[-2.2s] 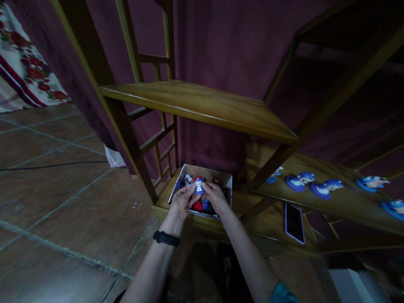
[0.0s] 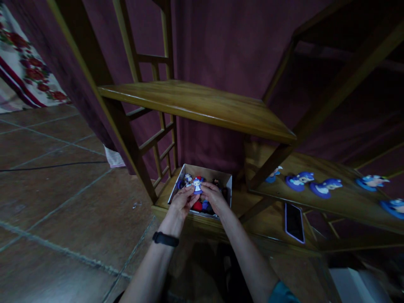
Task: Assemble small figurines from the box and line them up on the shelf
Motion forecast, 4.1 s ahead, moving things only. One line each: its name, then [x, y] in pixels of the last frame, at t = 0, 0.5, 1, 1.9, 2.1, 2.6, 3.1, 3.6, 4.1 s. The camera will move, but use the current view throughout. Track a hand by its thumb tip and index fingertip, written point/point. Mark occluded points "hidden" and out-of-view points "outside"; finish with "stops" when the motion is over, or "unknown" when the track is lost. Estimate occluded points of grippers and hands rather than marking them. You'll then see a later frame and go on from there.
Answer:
right hand: [201, 186]/[199, 186] [201, 186]/[200, 185] [200, 186]/[200, 185] [198, 189]/[197, 187] [198, 188]/[197, 186] [199, 189]/[197, 184] [198, 190]/[198, 183] [197, 193]/[197, 180] [198, 190]/[197, 180]

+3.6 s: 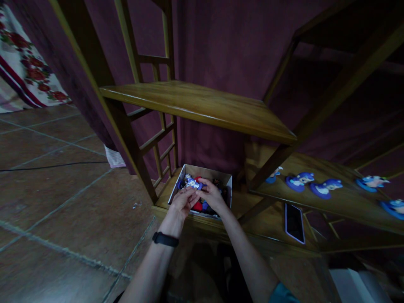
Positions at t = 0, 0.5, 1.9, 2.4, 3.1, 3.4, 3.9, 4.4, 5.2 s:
purple and white figurine on round base: [197, 185] [194, 185] [200, 189] [198, 186] [200, 185] [201, 185] [202, 184] [204, 186] [206, 188]
left hand: [197, 190]/[194, 188] [197, 191]/[194, 186] [198, 190]/[196, 188] [196, 190]/[195, 186] [199, 192]/[197, 185] [202, 193]/[198, 184] [202, 193]/[199, 179] [198, 195]/[201, 180] [202, 196]/[205, 183]
right hand: [197, 193]/[197, 181] [199, 190]/[197, 180] [205, 188]/[203, 185] [201, 189]/[201, 185] [201, 189]/[201, 187] [201, 188]/[201, 186] [203, 188]/[203, 186] [204, 189]/[204, 190] [207, 190]/[206, 191]

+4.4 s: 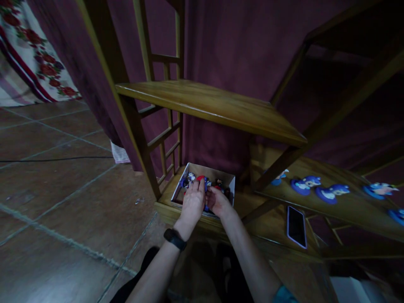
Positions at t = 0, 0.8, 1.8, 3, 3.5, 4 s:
purple and white figurine on round base: [207, 185] [209, 187] [204, 185] [200, 202] [233, 238] outside
left hand: [201, 194]/[205, 179] [205, 195]/[209, 182] [207, 193]/[204, 181] [200, 211]/[197, 203] unknown
right hand: [207, 188]/[207, 189] [210, 189]/[209, 190] [207, 189]/[208, 185] [203, 209]/[205, 205] unknown

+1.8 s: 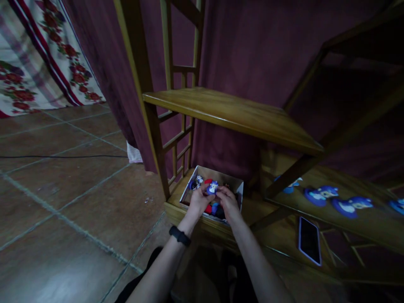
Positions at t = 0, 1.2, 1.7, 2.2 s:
purple and white figurine on round base: [213, 189] [209, 205] [242, 244] outside
left hand: [216, 196]/[213, 184] [208, 213]/[205, 205] unknown
right hand: [216, 193]/[216, 189] [212, 212]/[213, 208] unknown

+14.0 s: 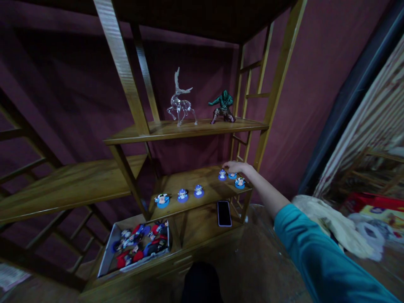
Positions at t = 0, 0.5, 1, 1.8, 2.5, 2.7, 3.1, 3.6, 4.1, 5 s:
purple figurine piece: [145, 230] [145, 230] [145, 230] [145, 230] [145, 230] [145, 230] [145, 230] [145, 230] [145, 230] [128, 252]
right hand: [228, 174]/[222, 170] [221, 171]/[217, 164] [207, 225]/[198, 229] [147, 245]/[141, 249] [140, 247]/[133, 244] [146, 242]/[141, 244] [158, 237]/[154, 242] [154, 240]/[148, 240] [142, 256]/[141, 254] [120, 254]/[118, 253]

